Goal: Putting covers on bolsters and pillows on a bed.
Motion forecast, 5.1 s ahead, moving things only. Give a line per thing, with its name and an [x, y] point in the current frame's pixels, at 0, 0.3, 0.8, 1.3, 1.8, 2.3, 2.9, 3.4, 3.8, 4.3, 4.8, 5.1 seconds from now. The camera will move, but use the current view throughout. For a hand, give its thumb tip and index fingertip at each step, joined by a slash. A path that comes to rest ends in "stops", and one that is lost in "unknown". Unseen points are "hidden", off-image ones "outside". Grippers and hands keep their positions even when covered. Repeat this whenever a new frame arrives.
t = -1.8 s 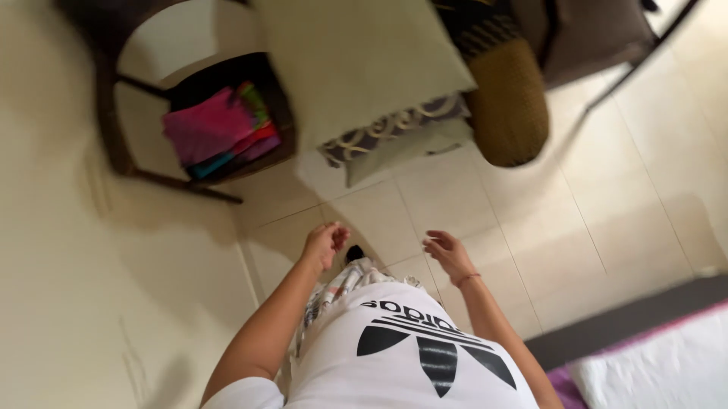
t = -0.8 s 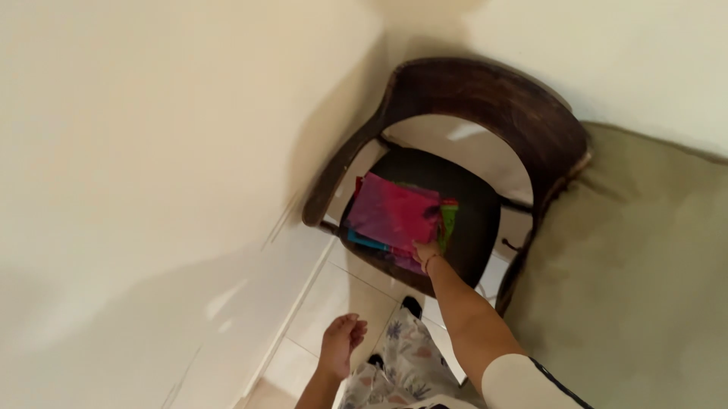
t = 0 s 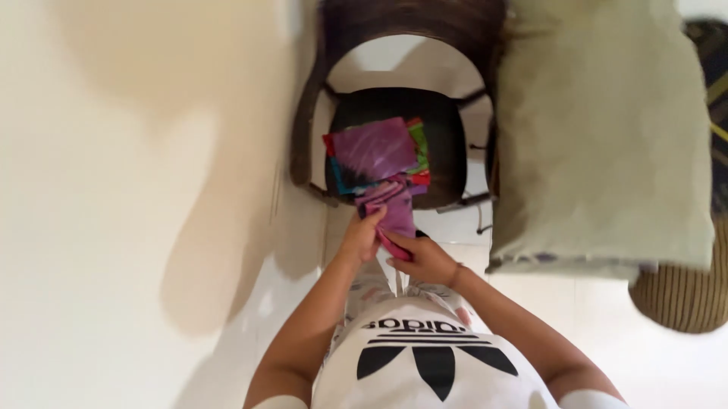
pink, purple and black tie-dye bolster cover: [390, 216] [403, 188] [654, 69] outside outside outside outside outside outside outside outside outside
left hand: [383, 208]/[382, 194] [419, 209]/[422, 173] [539, 71]/[566, 58] [663, 101]/[681, 107] outside outside outside outside outside outside outside outside
right hand: [390, 262]/[382, 229] [433, 179]/[426, 187] [655, 137]/[670, 107] outside outside outside outside outside outside outside outside outside

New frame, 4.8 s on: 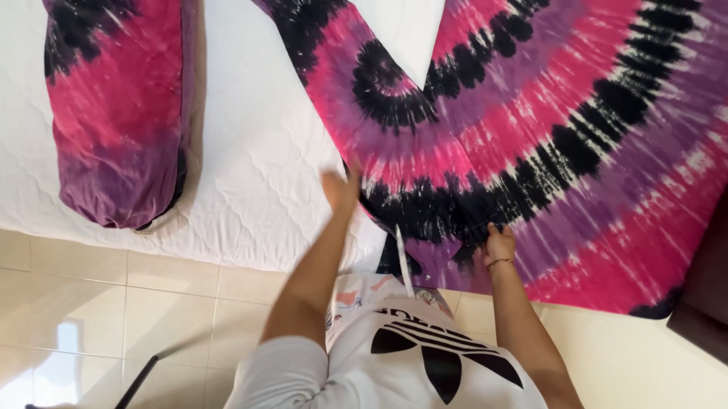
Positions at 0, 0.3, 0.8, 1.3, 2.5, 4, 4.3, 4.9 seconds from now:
pink, purple and black tie-dye bolster cover: [381, 102] [374, 110] [369, 122] [329, 163] stops
black and gold patterned bolster: outside outside outside outside outside outside outside [426, 319]
left hand: [357, 163]/[330, 169] [378, 227]/[378, 234] [388, 261]/[381, 251] [317, 407]/[313, 399] outside outside outside [354, 352]/[371, 349]
right hand: [490, 220]/[492, 219] [491, 201]/[494, 197] [492, 189]/[497, 180] [430, 259]/[427, 258] outside outside outside/[269, 368] [423, 247]/[420, 244]

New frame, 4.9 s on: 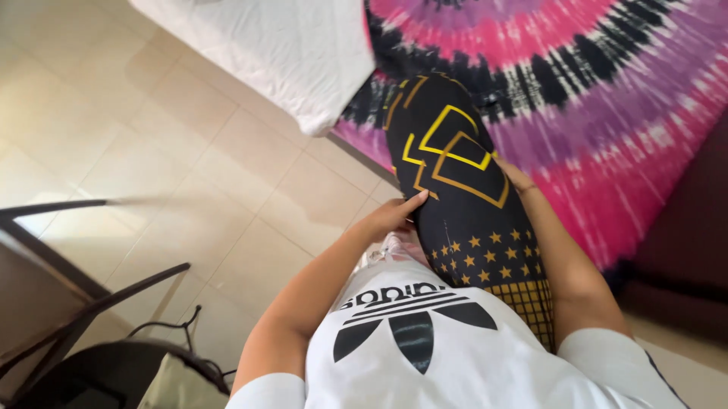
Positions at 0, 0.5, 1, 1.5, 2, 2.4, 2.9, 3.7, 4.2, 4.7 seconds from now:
pink, purple and black tie-dye bolster cover: [444, 28] [444, 28] outside outside outside outside [418, 11] [418, 1] outside [400, 0]
black and gold patterned bolster: [472, 216] [535, 245] [529, 203] [534, 189] [541, 184] [552, 185] [555, 186] [516, 157] [476, 168] [463, 170]
left hand: [419, 188]/[421, 208] [449, 141]/[458, 126] [474, 133]/[477, 114] [476, 95]/[470, 95] [468, 49]/[470, 44] [430, 112]/[420, 97] [401, 124]/[401, 122] [429, 75]/[425, 76] [409, 91]/[416, 74] [370, 126]/[370, 120]
right hand: [493, 153]/[484, 156] [580, 204]/[574, 201] [556, 189]/[567, 195] [562, 177]/[575, 175] [573, 163]/[584, 161] [585, 164]/[600, 162] [587, 165]/[594, 164] [522, 151]/[540, 127] [490, 137]/[494, 121] [494, 140]/[497, 126]

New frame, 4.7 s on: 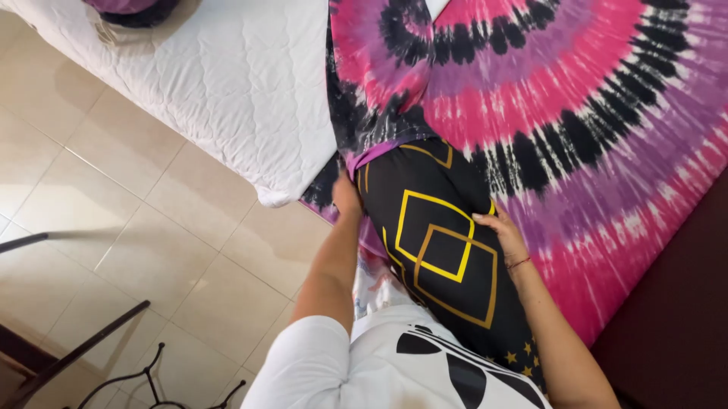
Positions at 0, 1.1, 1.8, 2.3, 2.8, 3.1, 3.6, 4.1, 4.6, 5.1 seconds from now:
pink, purple and black tie-dye bolster cover: [381, 57] [340, 34] [330, 57] [317, 55] [343, 48] [358, 43] [365, 53] [381, 56] [382, 46] [357, 51]
black and gold patterned bolster: [444, 256] [423, 224] [404, 232] [425, 251] [421, 235] [418, 226] [440, 234] [446, 231] [456, 229] [431, 231]
left hand: [348, 177]/[348, 170] [349, 124]/[337, 119] [363, 132]/[358, 130] [351, 125]/[352, 118] [409, 146]/[409, 131] [352, 127]/[355, 113] [344, 164]/[341, 147] [359, 188]/[355, 189] [387, 216]/[386, 208] [378, 145]/[379, 123]
right hand: [475, 216]/[477, 197] [414, 179]/[412, 153] [378, 183]/[371, 154] [359, 196]/[346, 169] [401, 181]/[407, 159] [417, 175]/[416, 150] [448, 171]/[449, 152] [462, 163]/[459, 148] [482, 164]/[480, 154] [414, 181]/[431, 144]

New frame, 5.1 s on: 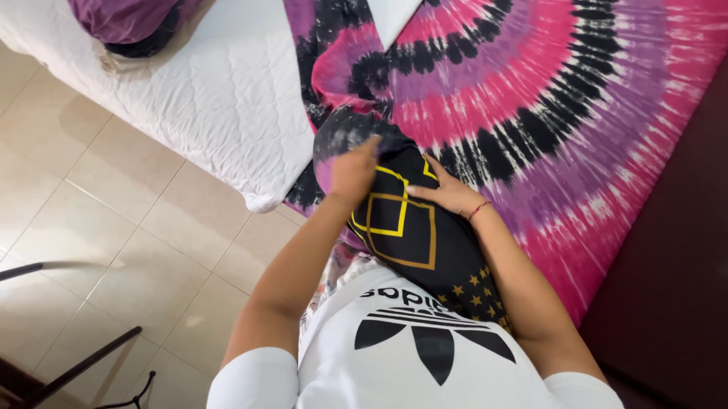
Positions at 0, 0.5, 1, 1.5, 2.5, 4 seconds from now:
pink, purple and black tie-dye bolster cover: [350, 74] [347, 74] [371, 83] [363, 95] [341, 97] [342, 104]
black and gold patterned bolster: [430, 239] [433, 242] [442, 252] [447, 246] [425, 243] [456, 267]
left hand: [374, 159]/[374, 138] [399, 154]/[399, 125] [444, 180]/[445, 175] [388, 218]/[390, 195] [390, 178]/[389, 165] [412, 179]/[411, 179]
right hand: [410, 192]/[423, 157] [409, 183]/[439, 135] [433, 176]/[484, 133] [459, 154]/[470, 148] [425, 156]/[423, 156] [387, 256]/[389, 215]

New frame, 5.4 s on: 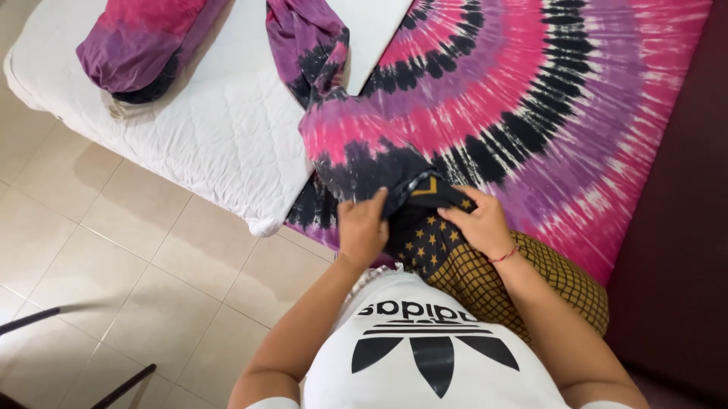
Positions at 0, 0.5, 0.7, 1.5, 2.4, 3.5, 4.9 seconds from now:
pink, purple and black tie-dye bolster cover: [341, 119] [346, 111] [358, 109] [331, 117] [366, 98] [320, 96] [336, 106]
black and gold patterned bolster: [449, 239] [463, 210] [443, 215] [415, 238] [457, 210] [401, 220] [408, 223]
left hand: [381, 220]/[382, 188] [400, 209]/[399, 179] [372, 221]/[362, 198] [398, 173]/[380, 155] [368, 203]/[365, 198] [360, 136]/[356, 127] [337, 175]/[338, 176]
right hand: [441, 213]/[442, 193] [483, 154]/[482, 153] [470, 169]/[464, 161] [412, 195]/[410, 179] [402, 212]/[393, 202] [401, 189]/[410, 178] [412, 197]/[421, 193]

